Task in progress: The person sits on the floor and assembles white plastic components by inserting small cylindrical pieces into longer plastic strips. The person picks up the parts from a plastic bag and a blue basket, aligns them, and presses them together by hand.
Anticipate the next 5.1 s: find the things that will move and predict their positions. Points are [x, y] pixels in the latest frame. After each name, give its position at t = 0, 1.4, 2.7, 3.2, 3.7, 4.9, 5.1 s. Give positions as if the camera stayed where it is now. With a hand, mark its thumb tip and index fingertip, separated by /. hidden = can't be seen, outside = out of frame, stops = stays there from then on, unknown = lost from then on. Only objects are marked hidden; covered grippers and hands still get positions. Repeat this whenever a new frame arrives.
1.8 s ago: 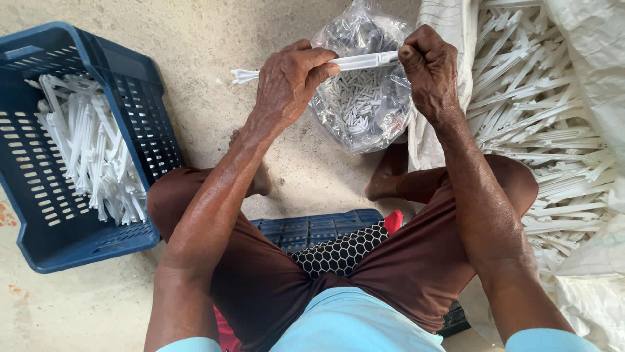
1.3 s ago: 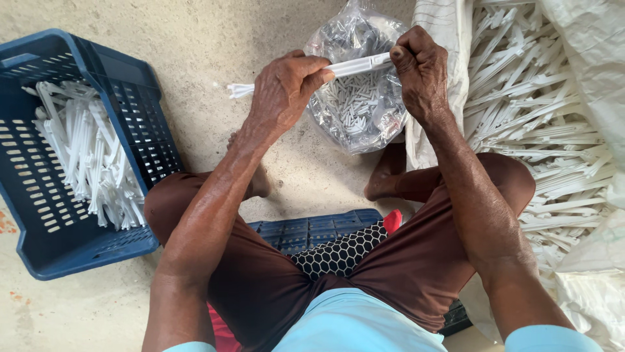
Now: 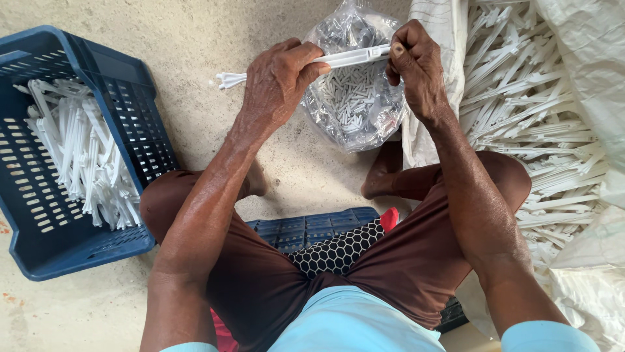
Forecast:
right hand: [398, 45]/[398, 55] [401, 42]/[397, 49] [390, 51]/[395, 67] [399, 42]/[399, 46] [395, 46]/[389, 65] [395, 45]/[394, 54] [392, 44]/[391, 61]

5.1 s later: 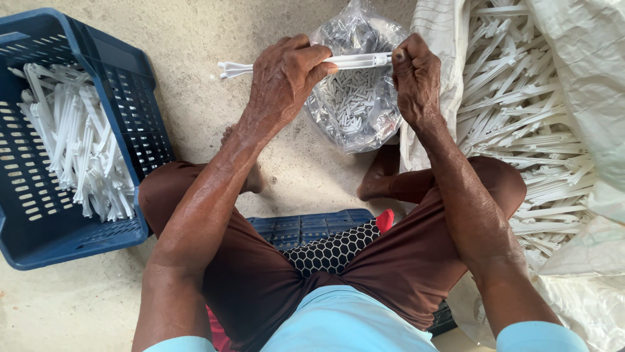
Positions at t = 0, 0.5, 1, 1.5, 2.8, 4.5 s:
left hand: [336, 73]/[327, 63] [336, 73]/[327, 64] [335, 71]/[327, 62] [340, 70]/[331, 58] [342, 70]/[334, 53] [159, 75]/[160, 72]

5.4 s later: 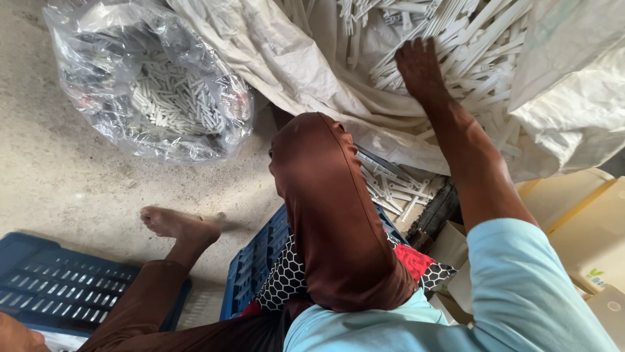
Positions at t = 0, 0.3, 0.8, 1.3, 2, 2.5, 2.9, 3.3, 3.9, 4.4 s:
bunch of white plastic strips: hidden [447, 40] [464, 66] outside [165, 268] [133, 247] [176, 257] [132, 222] [52, 335] outside
right hand: [405, 64]/[403, 51] [410, 73]/[410, 74] [440, 72]/[445, 56] outside [150, 297]/[152, 287] [138, 265]/[120, 254] [186, 272]/[160, 275] unknown

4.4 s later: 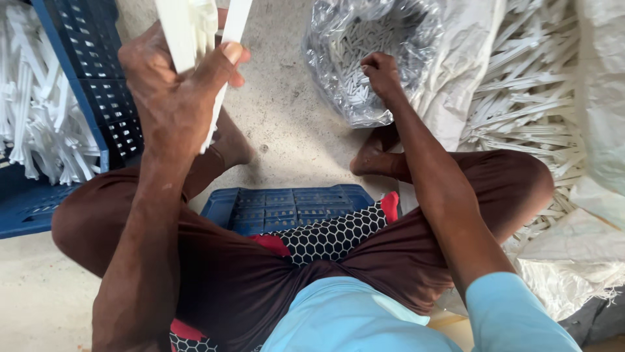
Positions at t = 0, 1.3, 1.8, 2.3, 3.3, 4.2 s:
bunch of white plastic strips: [200, 44] [220, 35] [243, 32] [327, 72] [317, 151] [307, 149]
handful of small white plastic pins: hidden [362, 63] [416, 55] [479, 91] [444, 161] hidden
left hand: [230, 45]/[229, 30] [241, 46]/[230, 28] [261, 52]/[252, 32] [335, 94]/[339, 67] [331, 168]/[326, 150] [328, 162]/[326, 150]
right hand: [367, 68]/[367, 63] [359, 63]/[358, 40] [411, 42]/[406, 39] [495, 75]/[482, 75] [448, 160]/[451, 153] [449, 142]/[447, 142]

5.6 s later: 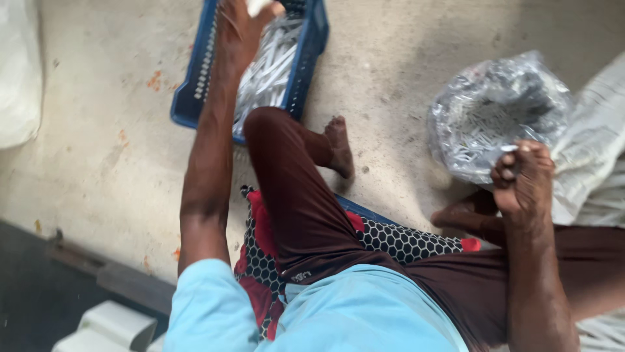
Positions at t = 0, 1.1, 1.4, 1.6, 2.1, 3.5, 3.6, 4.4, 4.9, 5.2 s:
bunch of white plastic strips: [256, 8] [423, 134] [412, 126] [415, 128] [420, 131] [420, 135] [420, 135] [417, 135] stops
handful of small white plastic pins: [509, 149] [519, 141] [522, 138] [510, 141] [496, 146] hidden hidden hidden hidden hidden
left hand: [281, 6]/outside [429, 148]/[425, 143] [420, 133]/[418, 130] [423, 138]/[422, 135] [424, 142]/[419, 140] stops
right hand: [519, 144]/[524, 146] [496, 137]/[490, 141] [531, 139]/[527, 136] [523, 140]/[523, 141] [492, 145]/[498, 142] [493, 142]/[489, 159] [498, 142]/[492, 156] [492, 144]/[489, 156] [484, 149]/[487, 157] [489, 150]/[488, 156]

